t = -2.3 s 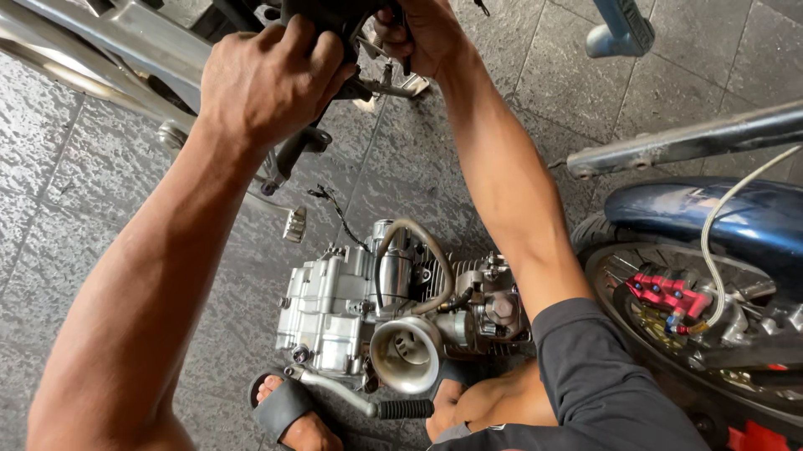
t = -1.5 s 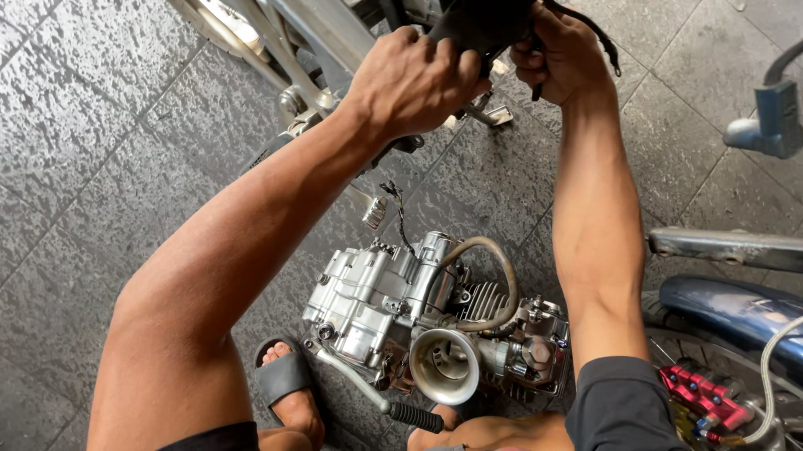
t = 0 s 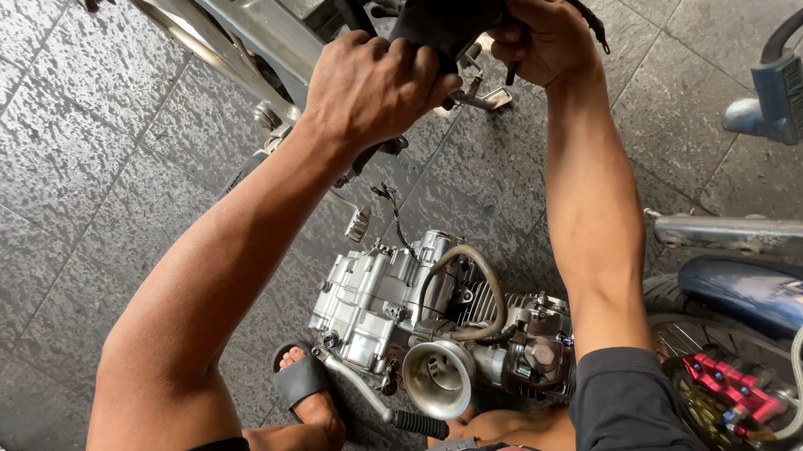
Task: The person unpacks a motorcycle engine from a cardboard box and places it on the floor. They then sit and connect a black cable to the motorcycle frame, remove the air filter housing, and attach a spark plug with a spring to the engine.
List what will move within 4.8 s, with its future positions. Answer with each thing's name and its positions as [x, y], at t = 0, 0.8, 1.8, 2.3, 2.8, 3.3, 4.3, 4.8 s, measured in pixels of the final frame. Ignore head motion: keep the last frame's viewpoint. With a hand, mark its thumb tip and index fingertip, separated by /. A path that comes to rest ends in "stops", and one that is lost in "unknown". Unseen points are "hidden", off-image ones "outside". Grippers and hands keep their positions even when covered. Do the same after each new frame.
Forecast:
long dark bolt: [513, 65] [515, 69] [496, 64] [506, 57] [505, 59] [505, 61] [505, 71] [514, 81]
left hand: [455, 75]/[401, 77] [453, 83]/[419, 59] [448, 85]/[415, 59] [464, 68]/[432, 45] [464, 70]/[435, 41] [452, 83]/[408, 56] [450, 92]/[409, 65] [455, 95]/[425, 56]
right hand: outside/[504, 3] outside/[494, 5] outside outside outside outside outside/[497, 5] outside/[493, 12]

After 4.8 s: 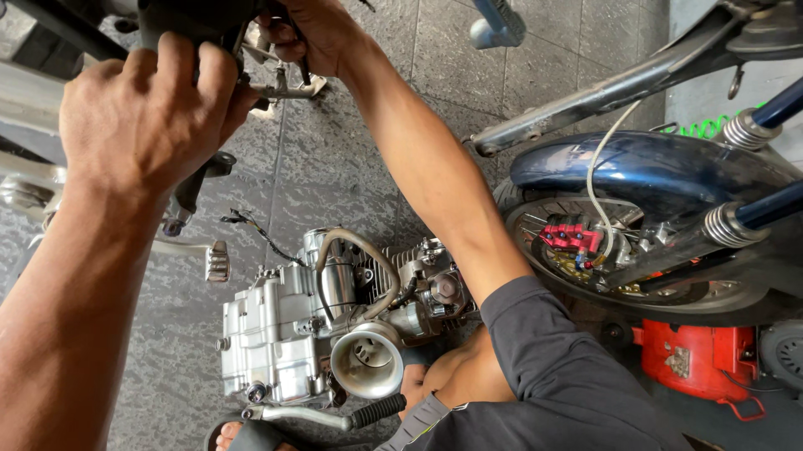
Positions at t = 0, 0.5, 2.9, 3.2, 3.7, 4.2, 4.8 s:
long dark bolt: [302, 60] [306, 63] [379, 154] [475, 216] hidden hidden [508, 278]
left hand: [244, 89]/[188, 57] [229, 91]/[162, 99] [318, 131]/[288, 103] [248, 204]/[225, 198] [274, 217]/[258, 215] [273, 178]/[257, 186] outside
right hand: outside outside [346, 100]/[343, 129] [460, 223]/[459, 220] [450, 263]/[453, 268] [465, 288]/[467, 289] [503, 272]/[507, 266]

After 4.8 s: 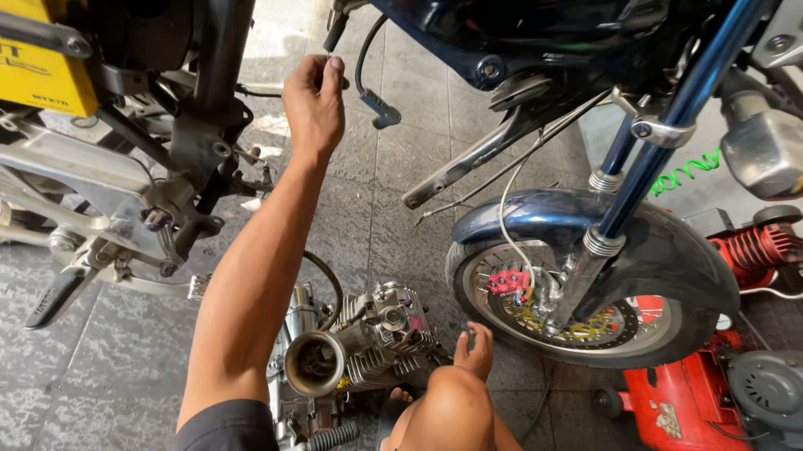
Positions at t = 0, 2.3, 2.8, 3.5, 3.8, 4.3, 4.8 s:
carburetor with silver funnel and hose: [321, 358] [321, 358] [331, 361] [333, 359] [281, 338] [282, 358] [272, 350]
round metal carburetor cap: [368, 331] hidden hidden [373, 332] [343, 314] [339, 325] [340, 329]
left hand: [334, 58]/[340, 72] [315, 256]/[324, 258] [362, 378]/[331, 328] [364, 366]/[340, 327] [328, 353]/[316, 322] [315, 376]/[288, 323] [311, 370]/[295, 323]
right hand: [465, 333]/[468, 326] [375, 302]/[379, 296] [367, 313]/[380, 318] [375, 344]/[377, 319] [371, 317]/[377, 321] [336, 330]/[348, 312] [342, 334]/[339, 305]

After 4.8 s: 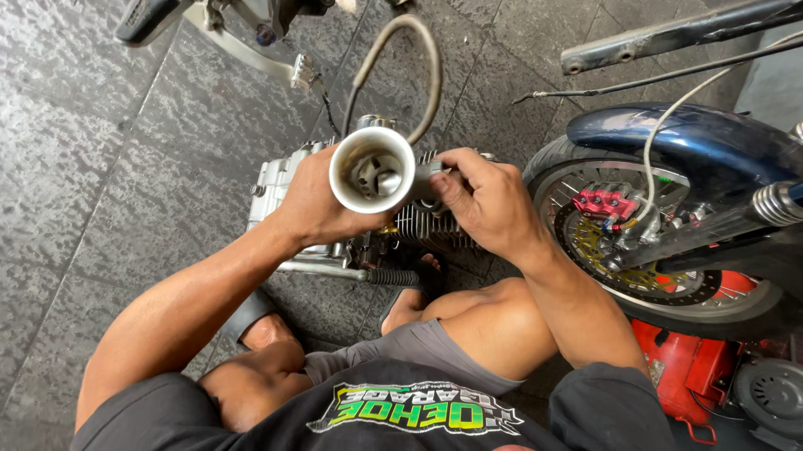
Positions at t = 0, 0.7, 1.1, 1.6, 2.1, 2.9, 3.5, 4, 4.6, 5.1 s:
carburetor with silver funnel and hose: [376, 172] [391, 167] [388, 172] [383, 148] [371, 143] [367, 144] [344, 155] [329, 167] [336, 175] [350, 159]
round metal carburetor cap: [435, 179] [446, 183] [442, 183] [442, 155] [429, 145] [428, 139] [470, 163] [557, 170] [489, 187] [452, 196]
metal coil spring: hidden hidden hidden hidden hidden hidden [435, 163] [502, 183] [397, 264] [406, 239]
left hand: [396, 209]/[393, 153] [403, 207]/[405, 152] [401, 214]/[399, 150] [397, 191]/[386, 141] [386, 188]/[374, 131] [382, 184]/[370, 125] [366, 196]/[360, 136] [346, 213]/[348, 137] [361, 218]/[355, 146] [373, 201]/[360, 122]
right hand: [436, 185]/[442, 153] [438, 195]/[444, 152] [434, 200]/[441, 153] [437, 160]/[441, 133] [421, 158]/[427, 125] [423, 142]/[428, 125] [441, 179]/[442, 145] [530, 185]/[530, 149] [397, 241]/[387, 210] [419, 204]/[417, 195]

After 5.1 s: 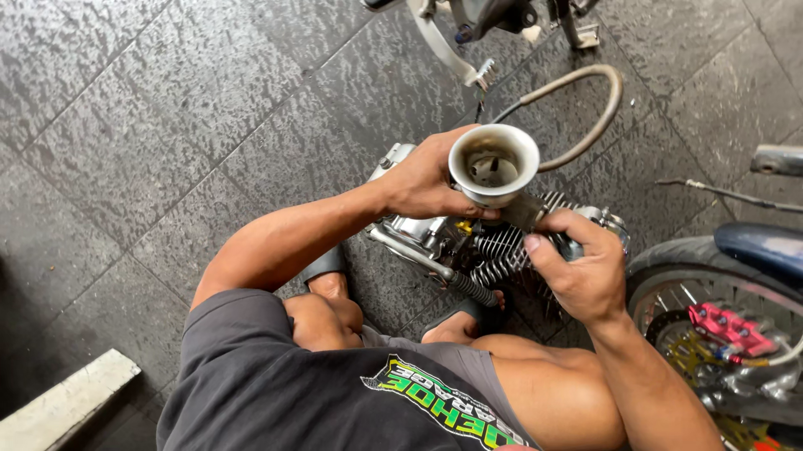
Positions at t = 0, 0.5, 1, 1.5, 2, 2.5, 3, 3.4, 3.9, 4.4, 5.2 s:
carburetor with silver funnel and hose: [497, 172] [503, 160] [458, 139] [345, 139] [302, 112] [332, 68] [345, 43] stops
round metal carburetor cap: [567, 247] [589, 246] [678, 269] [676, 263] [673, 258] [684, 252] [689, 239] [661, 219] [621, 231] [567, 247] outside
metal coil spring: [502, 267] [528, 247] [609, 252] [607, 254] [605, 254] [611, 249] [619, 232] [604, 227] hidden hidden [766, 196]
cylindrical throttle slide with needle: hidden [560, 206] [637, 215] [629, 215] [623, 211] [632, 208] [638, 195] [610, 179] [496, 197] [517, 206] [694, 93]
left hand: [492, 219]/[512, 145] [500, 208]/[519, 135] [462, 183]/[471, 112] [341, 176]/[372, 95] [298, 124]/[304, 91] [358, 65]/[323, 52] [369, 46]/[329, 23] [343, 64]/[295, 43] [483, 230]/[520, 172] [529, 248]/[527, 231] [748, 129]/[712, 126]
right hand: [530, 241]/[531, 231] [560, 225]/[569, 227] [646, 243]/[650, 241] [641, 242]/[646, 254] [637, 236]/[640, 240] [645, 235]/[648, 241] [654, 220]/[657, 223] [624, 197]/[626, 200] [508, 219]/[511, 206] [543, 242]/[547, 217] [781, 183]/outside

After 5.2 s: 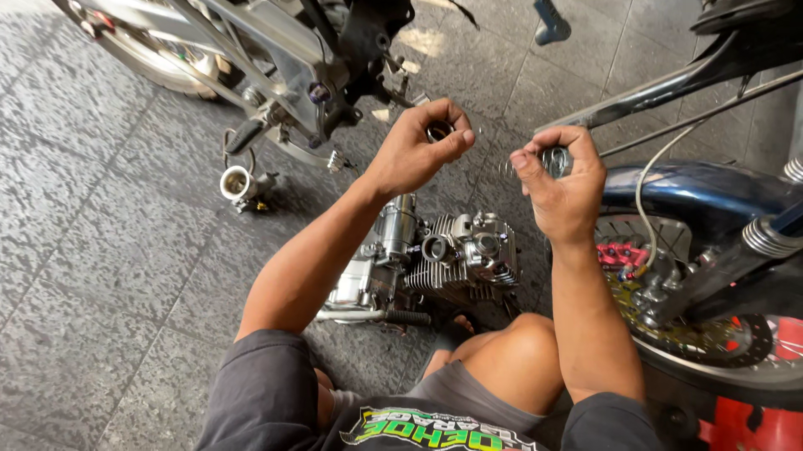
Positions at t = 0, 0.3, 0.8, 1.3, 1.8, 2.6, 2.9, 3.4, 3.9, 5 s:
round metal carburetor cap: [556, 160] [551, 168] [561, 148] [539, 133] hidden hidden hidden hidden [534, 18] [534, 41]
metal coil spring: [517, 165] [504, 172] [499, 158] [485, 163] [470, 140] [445, 10] [446, 15] outside [480, 11] [489, 24]
cylindrical throttle slide with needle: [438, 129] [447, 146] [428, 131] hidden hidden hidden hidden hidden hidden hidden
left hand: [474, 136]/[463, 141] [485, 157]/[460, 152] [453, 124]/[456, 127] [490, 133]/[493, 151] [480, 151]/[470, 162] outside outside outside [514, 26]/[509, 15] [519, 42]/[518, 41]
right hand: [517, 155]/[538, 143] [503, 166]/[538, 145] [529, 134]/[544, 133] [522, 110]/[513, 119] [499, 86]/[473, 82] outside outside outside outside outside/[524, 4]

